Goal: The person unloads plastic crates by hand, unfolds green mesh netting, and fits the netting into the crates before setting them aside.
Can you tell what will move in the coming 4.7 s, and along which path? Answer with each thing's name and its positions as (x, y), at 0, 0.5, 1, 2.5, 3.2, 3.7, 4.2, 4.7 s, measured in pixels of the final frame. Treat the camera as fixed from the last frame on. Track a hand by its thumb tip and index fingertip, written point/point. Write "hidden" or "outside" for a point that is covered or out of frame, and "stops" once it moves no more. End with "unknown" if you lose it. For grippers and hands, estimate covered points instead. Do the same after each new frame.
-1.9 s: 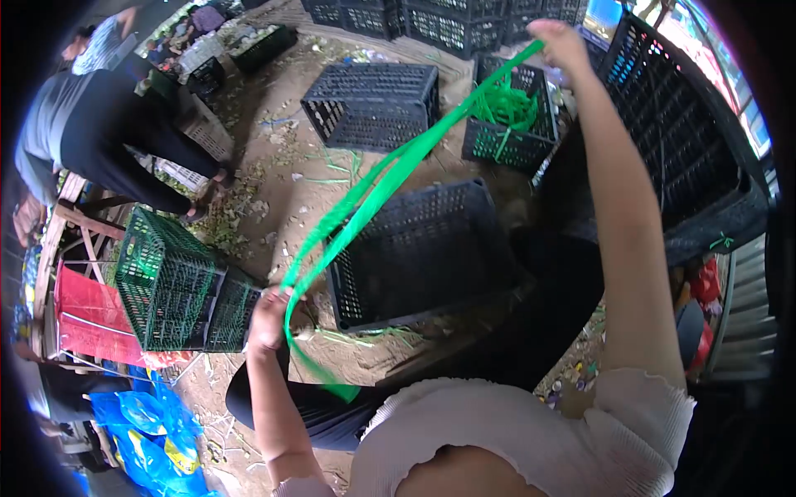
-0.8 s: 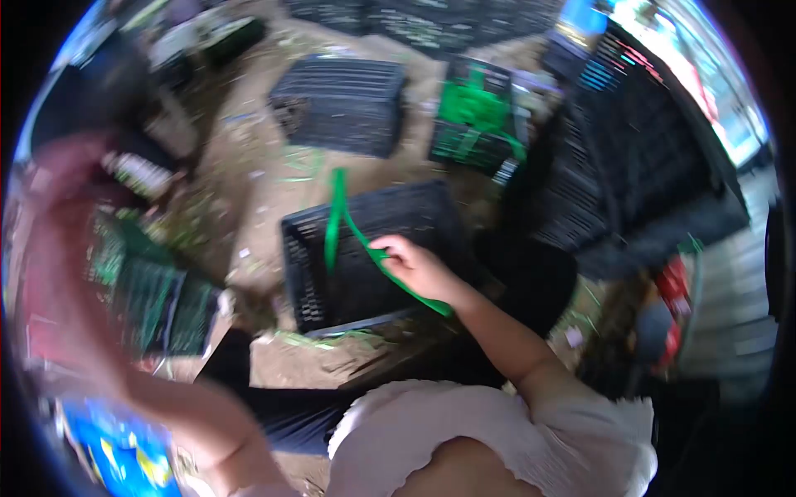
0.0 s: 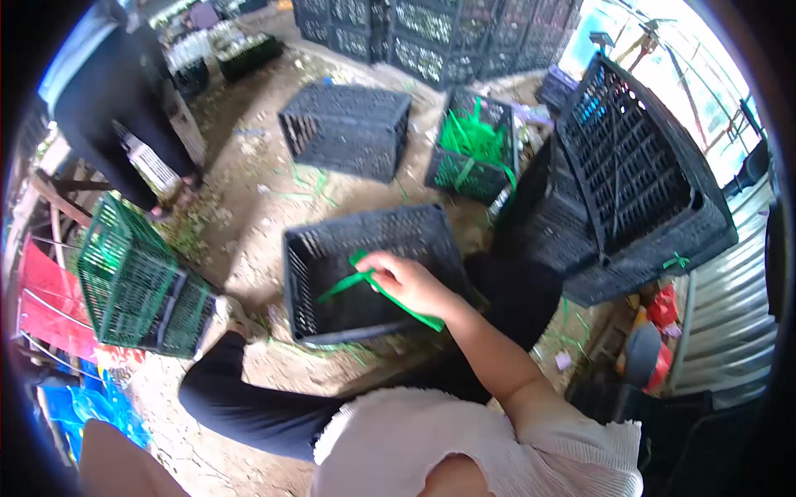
green mesh net: (342, 266) (319, 276) (310, 302) (311, 283) (337, 261) (305, 259) (305, 264) (349, 244)

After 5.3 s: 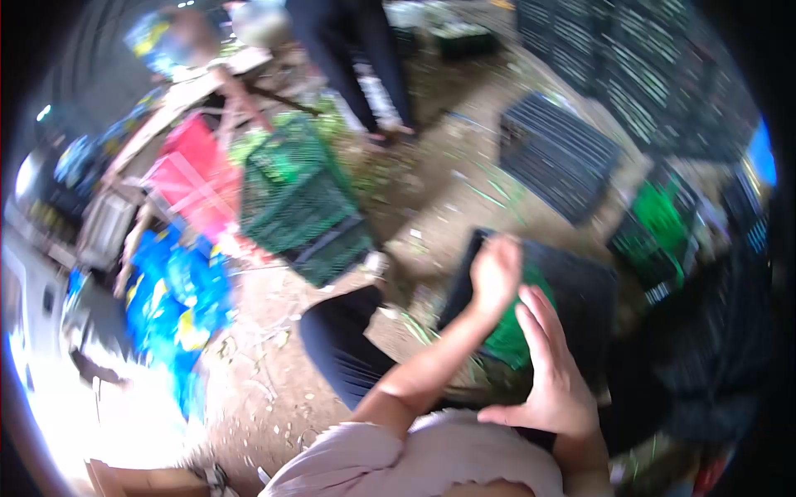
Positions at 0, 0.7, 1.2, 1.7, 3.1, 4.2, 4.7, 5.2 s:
green mesh net: (516, 323) (524, 317) (553, 305) (544, 306) (549, 268) (545, 286) (515, 293) (544, 313)
left hand: (514, 248)/(514, 245) (463, 220)/(474, 225) (542, 259)/(533, 248) (525, 285)/(530, 282) (415, 237)/(426, 238) (485, 281)/(487, 275) (492, 281)/(492, 274) (471, 305)/(463, 311)
right hand: (494, 390)/(529, 295) (571, 300)/(566, 302) (591, 261)/(578, 266) (582, 267)/(571, 269) (654, 290)/(646, 297) (616, 278)/(613, 277) (517, 314)/(519, 294) (612, 298)/(628, 300)

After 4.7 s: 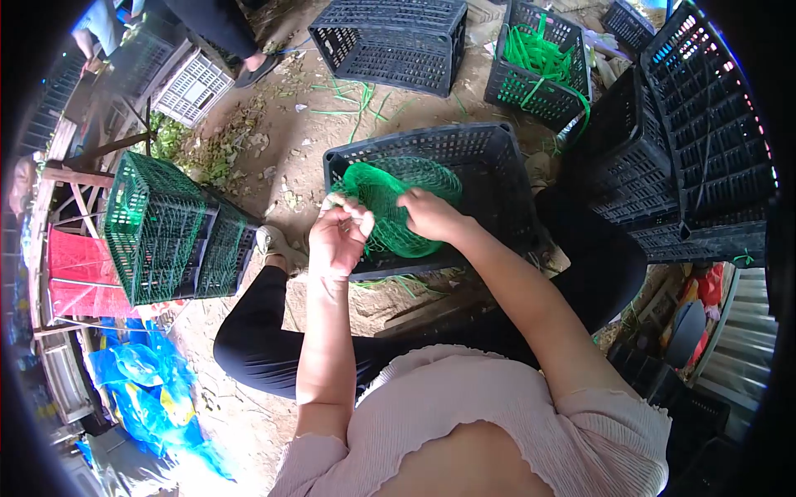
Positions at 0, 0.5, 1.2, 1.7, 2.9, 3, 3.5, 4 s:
black perforated plastic crate: (429, 199) (429, 199) (429, 199) (429, 199) (429, 199) (429, 199) (426, 204) (426, 215)
green mesh net: (392, 205) (442, 207) (443, 207) (457, 215) (424, 181) (417, 167) (409, 162) (398, 170)
left hand: (347, 211)/(341, 204) (353, 242)/(350, 251) (372, 207)/(397, 239) (400, 223)/(405, 238) (304, 181)/(308, 187) (306, 162)/(309, 166) (301, 180)/(304, 184) (320, 203)/(321, 200)
right hand: (413, 221)/(403, 199) (518, 156)/(539, 150) (463, 249)/(460, 222) (519, 193)/(527, 183) (527, 142)/(536, 152) (515, 126)/(525, 136) (525, 139)/(531, 146) (485, 127)/(477, 135)

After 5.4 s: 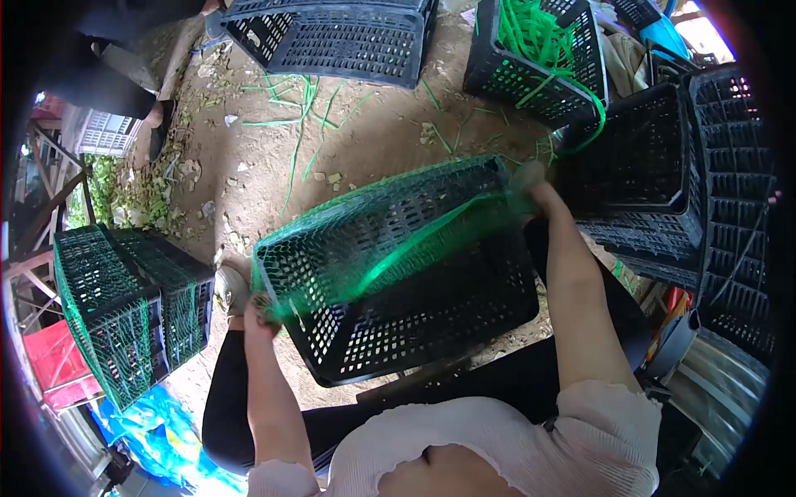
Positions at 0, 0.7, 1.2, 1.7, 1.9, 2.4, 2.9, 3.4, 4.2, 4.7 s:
black perforated plastic crate: (396, 271) (396, 271) (396, 271) (404, 280) (398, 280) (158, 298) (126, 305) (113, 309) stops
black perforated plastic crate: (330, 37) (330, 37) (330, 37) (330, 37) (330, 37) (330, 37) (330, 37) (311, 23) (385, 225) (379, 232)
green mesh net: (392, 242) (379, 305) (388, 281) (401, 292) (393, 296) (158, 324) (96, 327) (99, 337) stops
green mesh net: (595, 102) (595, 102) (595, 102) (595, 102) (595, 102) (595, 102) (595, 102) (595, 102) (578, 90) (541, 153)
left hand: (251, 292)/(259, 293) (336, 409)/(344, 415) (326, 368)/(324, 375) (256, 275)/(271, 283) (297, 323)/(303, 317) (182, 451)/(175, 440) (104, 388)/(114, 376) (242, 294)/(258, 277) (420, 305)/(428, 301) (468, 334)/(458, 293)
right hand: (528, 172)/(531, 178) (487, 324)/(479, 313) (540, 327)/(536, 311) (523, 231)/(514, 230) (516, 234)/(505, 235) (142, 142)/(166, 66) (424, 101)/(434, 60) outside (598, 118)/(623, 116) (500, 275)/(496, 273)

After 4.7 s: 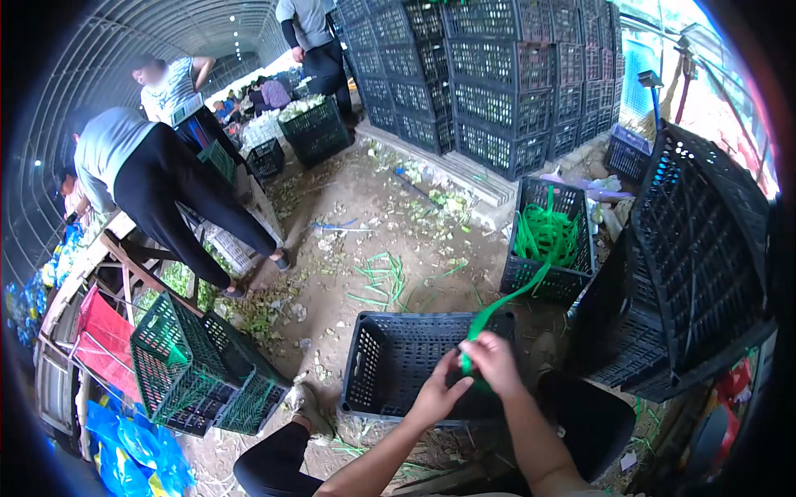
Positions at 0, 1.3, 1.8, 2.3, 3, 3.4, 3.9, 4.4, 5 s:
green mesh net: (504, 302) (387, 426) (411, 420) (411, 421) (406, 408) (462, 398) (426, 414) (420, 433) (437, 405)
left hand: (463, 378)/(459, 361) (363, 446)/(357, 444) (388, 442)/(396, 434) (372, 433)/(378, 438) (345, 389)/(351, 398) (396, 433)/(394, 427) (356, 408)/(364, 410) (385, 428)/(394, 421) (405, 398)/(405, 397)
right hand: (473, 341)/(472, 342) (392, 440)/(394, 429) (402, 445)/(398, 433) (412, 438)/(414, 437) (437, 433)/(434, 415) (540, 358)/(533, 371) (475, 394)/(475, 388) (357, 379)/(363, 370) (440, 408)/(437, 402)

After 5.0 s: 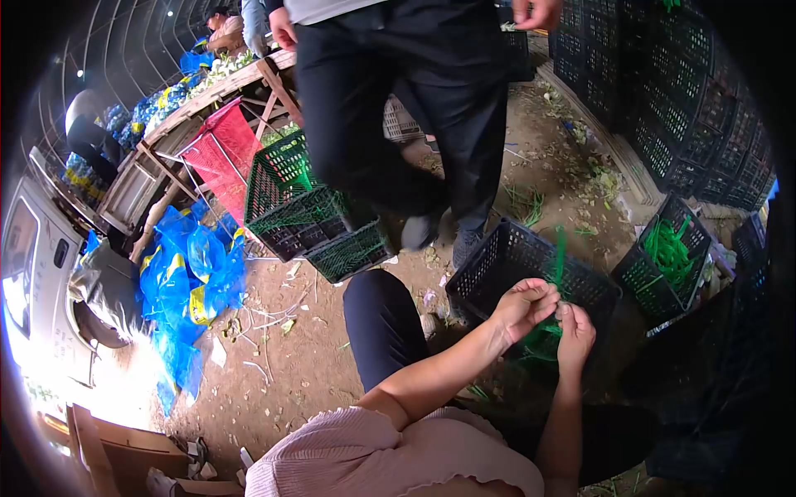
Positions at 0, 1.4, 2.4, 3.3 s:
black perforated plastic crate: (532, 292) (532, 292) (532, 292) (526, 318)
green mesh net: (547, 317) (543, 282) (543, 280) (518, 320)
left hand: (543, 286)/(544, 284) (431, 203)/(438, 205) (456, 246)/(457, 248) (449, 277)/(444, 283)
right hand: (566, 309)/(565, 304) (645, 323)/(642, 327) (620, 343)/(623, 342) (588, 366)/(587, 366)

